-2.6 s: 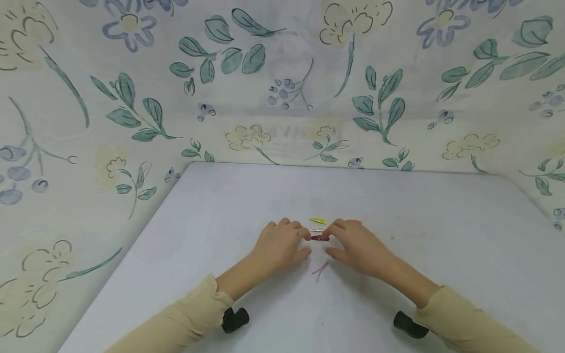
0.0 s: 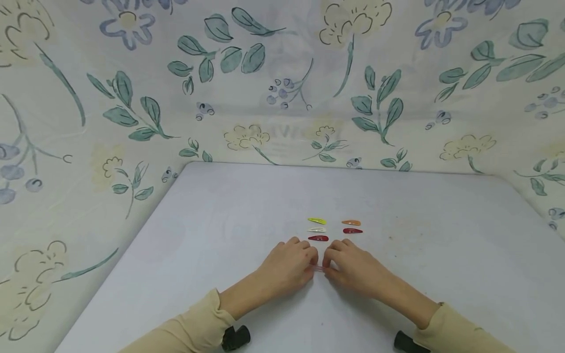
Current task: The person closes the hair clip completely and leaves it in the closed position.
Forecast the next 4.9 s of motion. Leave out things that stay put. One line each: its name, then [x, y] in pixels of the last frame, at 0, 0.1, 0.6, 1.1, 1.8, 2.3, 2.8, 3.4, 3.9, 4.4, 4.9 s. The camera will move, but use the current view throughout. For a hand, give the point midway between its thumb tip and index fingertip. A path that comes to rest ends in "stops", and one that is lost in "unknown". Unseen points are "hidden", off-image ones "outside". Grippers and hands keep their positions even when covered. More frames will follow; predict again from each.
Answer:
pink hair clip: [320, 269] [320, 268] [321, 265] [324, 261] [331, 260] [334, 262] [336, 262] [336, 261] [339, 255] [344, 245] [353, 234]
left hand: [297, 265] [298, 264] [298, 263] [303, 257] [308, 257] [312, 259] [314, 259] [315, 255] [318, 252] [323, 242] [332, 231]
right hand: [312, 269] [312, 269] [311, 267] [316, 263] [323, 263] [326, 265] [328, 263] [329, 263] [327, 256] [331, 246] [340, 234]

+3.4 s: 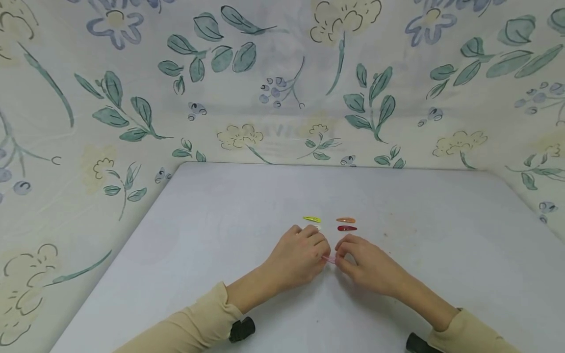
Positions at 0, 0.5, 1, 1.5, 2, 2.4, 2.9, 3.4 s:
pink hair clip: [330, 259] [332, 253] [337, 243] [347, 231] [350, 230] [352, 232] [351, 235] [350, 238]
left hand: [309, 254] [312, 250] [317, 241] [325, 229] [329, 229] [330, 229] [327, 233] [324, 235]
right hand: [323, 261] [321, 254] [325, 244] [334, 232] [338, 232] [339, 233] [339, 236] [340, 239]

